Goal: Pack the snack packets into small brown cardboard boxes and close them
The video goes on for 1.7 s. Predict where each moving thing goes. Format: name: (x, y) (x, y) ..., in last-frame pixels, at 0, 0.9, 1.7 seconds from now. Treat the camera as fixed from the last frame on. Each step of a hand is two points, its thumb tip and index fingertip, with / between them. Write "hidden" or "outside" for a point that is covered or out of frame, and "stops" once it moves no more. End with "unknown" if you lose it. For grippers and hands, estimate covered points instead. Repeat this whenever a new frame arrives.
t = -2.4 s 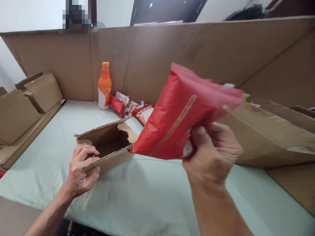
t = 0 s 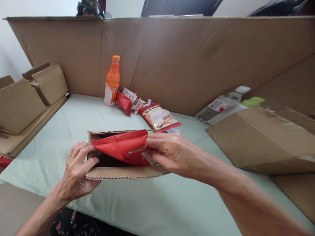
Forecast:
small brown cardboard box: (125, 157) (135, 156) (139, 165)
left hand: (94, 168)/(100, 163) (97, 161)/(102, 156) (104, 166)/(117, 145)

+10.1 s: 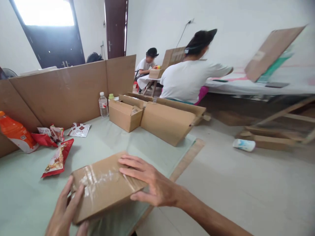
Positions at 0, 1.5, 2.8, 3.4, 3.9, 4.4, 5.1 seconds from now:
right hand: (130, 198)/(119, 171) (115, 194)/(109, 186) (117, 199)/(113, 189) (116, 197)/(113, 190) (118, 194)/(115, 191) (117, 191)/(115, 187) unknown

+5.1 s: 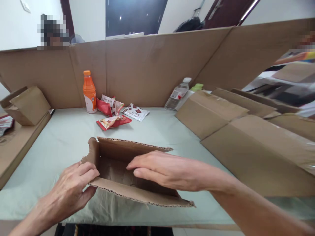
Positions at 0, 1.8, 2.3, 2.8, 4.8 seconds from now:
small brown cardboard box with torn flaps: (133, 174) hidden (129, 162) (133, 164) hidden
red snack bag with picture front: (113, 123) (109, 124) (152, 110) (138, 163) (130, 164)
small pink snack packet: (119, 107) (119, 107) (119, 107) (119, 107) (149, 134)

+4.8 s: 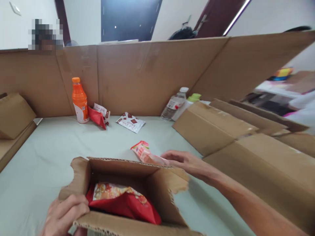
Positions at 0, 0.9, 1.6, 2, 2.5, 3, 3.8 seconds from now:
small brown cardboard box with torn flaps: hidden (115, 227) (125, 220) (144, 215) (182, 202) (177, 208) (132, 198)
small pink snack packet: (147, 154) (127, 194) (116, 182) (124, 189) (141, 184) (141, 184) hidden
right hand: (161, 161)/(161, 163) (161, 202)/(147, 206) (136, 182)/(138, 192) (165, 190)/(148, 199) (173, 169)/(156, 169) (191, 173)/(174, 172) (153, 214)/(140, 187)

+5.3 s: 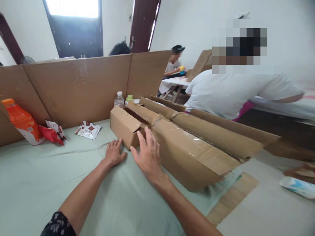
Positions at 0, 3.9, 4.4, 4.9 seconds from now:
small brown cardboard box: hidden outside (56, 233) outside
left hand: (128, 153)/(126, 143) outside outside outside

